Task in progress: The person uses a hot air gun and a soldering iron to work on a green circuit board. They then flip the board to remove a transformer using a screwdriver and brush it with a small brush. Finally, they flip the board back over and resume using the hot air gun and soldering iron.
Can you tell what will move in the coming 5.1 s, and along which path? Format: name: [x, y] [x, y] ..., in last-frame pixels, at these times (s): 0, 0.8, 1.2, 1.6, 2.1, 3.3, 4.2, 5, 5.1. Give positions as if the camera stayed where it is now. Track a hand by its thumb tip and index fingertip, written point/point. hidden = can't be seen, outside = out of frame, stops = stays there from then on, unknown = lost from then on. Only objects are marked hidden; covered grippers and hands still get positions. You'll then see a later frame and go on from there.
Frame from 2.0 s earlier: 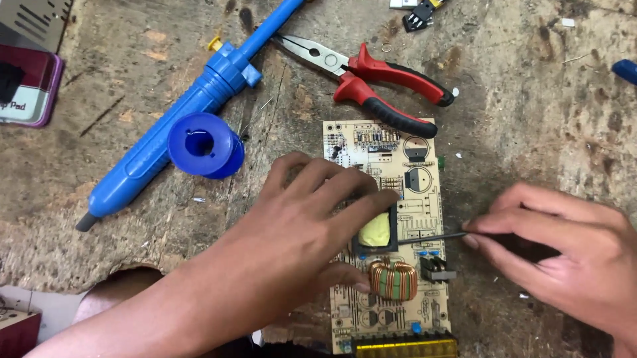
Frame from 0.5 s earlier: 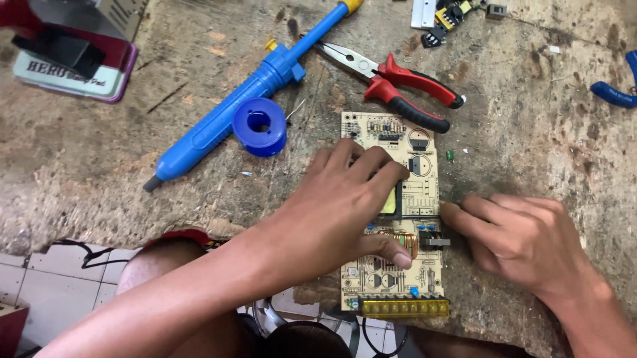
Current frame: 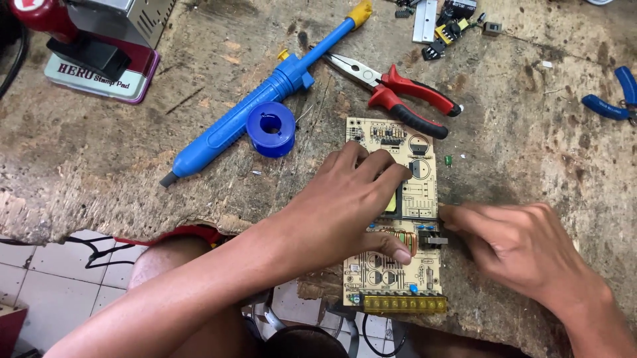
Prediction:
circuit board, beige top and green underside: [393, 215] [394, 215] [391, 214] [391, 217] [398, 175] [405, 176] [410, 182] stops
yellow and black transformer: [390, 202] [389, 200] [388, 204] [379, 201] [402, 193] [406, 186] [446, 183] [479, 167] [480, 163]
green-handled screwdriver: [446, 220] [449, 218] [455, 228] [523, 229] [492, 233] [469, 228] [564, 189] [615, 220] [615, 220]
left hand: [408, 264]/[404, 177] [405, 265]/[401, 182] [405, 265]/[398, 182] [359, 222]/[402, 212] [410, 229]/[410, 180] [400, 209]/[413, 172] [440, 171]/[433, 140] [438, 203]/[479, 120] [439, 195]/[473, 120]
right hand: [475, 221]/[441, 218] [461, 224]/[450, 220] [465, 229]/[443, 231] [504, 232]/[490, 228] [502, 249]/[489, 230] [485, 235]/[474, 230] [529, 216]/[539, 170] [474, 207]/[505, 135] [471, 200]/[505, 135]

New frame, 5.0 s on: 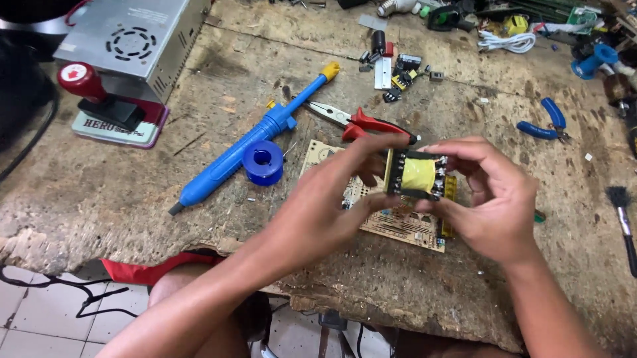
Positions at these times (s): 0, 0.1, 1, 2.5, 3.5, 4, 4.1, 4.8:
yellow and black transformer: [416, 175] [418, 172] [354, 144] [405, 157] [381, 121] [398, 116] [393, 114] [386, 134]
small black brush: [626, 229] [626, 229] [626, 229] [623, 231] [452, 164] [448, 166] [472, 149] [460, 171]
left hand: [390, 204]/[404, 140] [391, 198]/[403, 142] [321, 174]/[330, 129] [381, 185]/[385, 140] [351, 151]/[361, 116] [381, 155]/[374, 110] [380, 153]/[367, 107] [383, 171]/[376, 126]
right hand: [420, 208]/[434, 152] [418, 202]/[435, 152] [503, 161]/[500, 142] [602, 207]/[620, 194] [451, 169]/[453, 161] [451, 177]/[450, 174] [467, 154]/[471, 155] [471, 179]/[483, 174]

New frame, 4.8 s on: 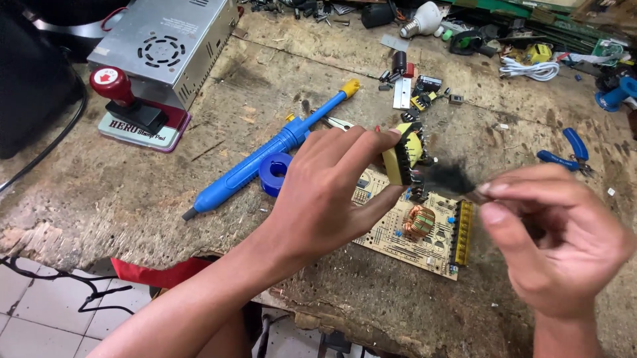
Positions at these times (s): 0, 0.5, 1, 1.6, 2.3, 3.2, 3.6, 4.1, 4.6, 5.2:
yellow and black transformer: [405, 152] [413, 165] [432, 177] [441, 179] [439, 171] [429, 162] [430, 163] [430, 164] [424, 158] [411, 152]
small black brush: [482, 196] [498, 170] [481, 180] [491, 177] [482, 213] [510, 182] [532, 188] [522, 181] [501, 182] [512, 181]
left hand: [399, 188]/[395, 144] [411, 198]/[406, 154] [435, 201]/[434, 185] [429, 215]/[425, 171] [401, 198]/[411, 142] [393, 191]/[399, 132] [396, 190]/[403, 134] [389, 192]/[403, 133] [392, 189]/[399, 129] [378, 180]/[393, 127]
right hand: [488, 204]/[500, 199] [491, 185]/[485, 192] [460, 215]/[459, 200] [484, 214]/[480, 204] [494, 221]/[503, 219] [511, 186]/[519, 176] [530, 200]/[541, 195] [527, 192]/[538, 182] [502, 182]/[505, 173] [512, 187]/[522, 176]

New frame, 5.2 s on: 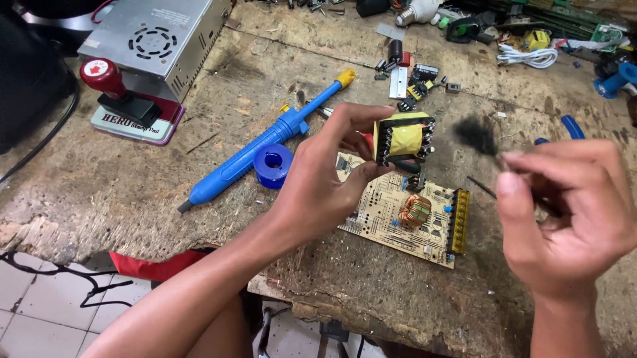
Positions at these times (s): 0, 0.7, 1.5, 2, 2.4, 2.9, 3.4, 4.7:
circuit board, beige top and green underside: [394, 210] [394, 210] [394, 210] [394, 210] [394, 210] [383, 209] [378, 210] [426, 167]
yellow and black transformer: [404, 139] [401, 135] [390, 150] [419, 181] [531, 128] [479, 112] [450, 98] [450, 98]
small black brush: [508, 167] [475, 149] [475, 180] [475, 203] stops
left hand: [372, 169]/[386, 114] [392, 168]/[386, 113] [388, 172]/[392, 125] [397, 199]/[419, 157] [408, 182]/[410, 153] [389, 199]/[385, 166] [386, 188]/[381, 154] [362, 126]/[341, 95]
right hand: [506, 172]/[517, 161] [480, 150]/[484, 142] [415, 211]/[420, 160] [413, 221]/[431, 154] [519, 152]/[569, 93] [457, 121]/[471, 93] [426, 133]/[429, 111] [459, 198]/[462, 158]

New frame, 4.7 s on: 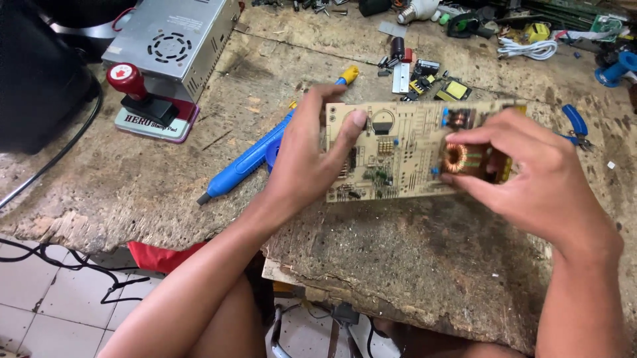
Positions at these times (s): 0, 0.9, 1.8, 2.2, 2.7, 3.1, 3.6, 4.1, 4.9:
circuit board, beige top and green underside: [423, 151] [409, 132] [443, 111] [464, 132] [493, 156] [510, 161] [520, 160] [511, 166] [496, 152]
left hand: [364, 116]/[343, 89] [348, 131]/[357, 135] [361, 153]/[354, 134] [403, 203]/[402, 217] [439, 277]/[446, 267] [470, 286]/[473, 266] [489, 284]/[500, 259] [464, 257]/[483, 265] [467, 276]/[469, 202]
right hand: [456, 181]/[457, 143] [443, 148]/[456, 116] [489, 131]/[524, 112] [577, 124]/[554, 113] [598, 111]/[551, 104] [605, 106]/[555, 100] [622, 100]/[589, 151] [597, 109]/[570, 133] [572, 95]/[546, 113]

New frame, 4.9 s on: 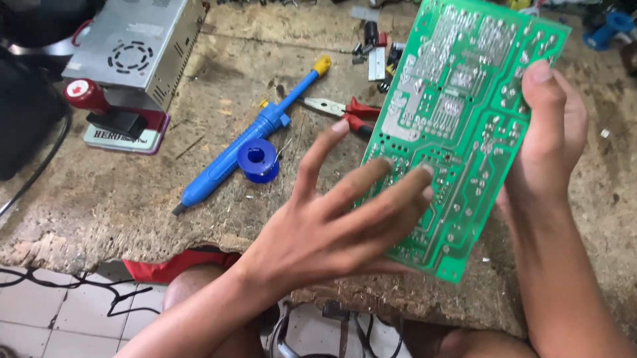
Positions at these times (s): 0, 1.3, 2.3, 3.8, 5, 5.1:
circuit board, beige top and green underside: [458, 139] [367, 149] [270, 166] [293, 160] [400, 178] [401, 170]
red-handled long-nose pliers: [348, 111] hidden [366, 135] [368, 130] hidden hidden
left hand: [437, 275]/[431, 196] [423, 239]/[304, 103] [235, 225]/[351, 127] [241, 230]/[291, 72] [388, 310]/[309, 114] [390, 299]/[306, 115]
right hand: [538, 69]/[514, 91] [539, 154]/[382, 112] [392, 157]/[393, 146] [334, 226]/[333, 212] [420, 184]/[415, 172] [421, 174]/[419, 166]

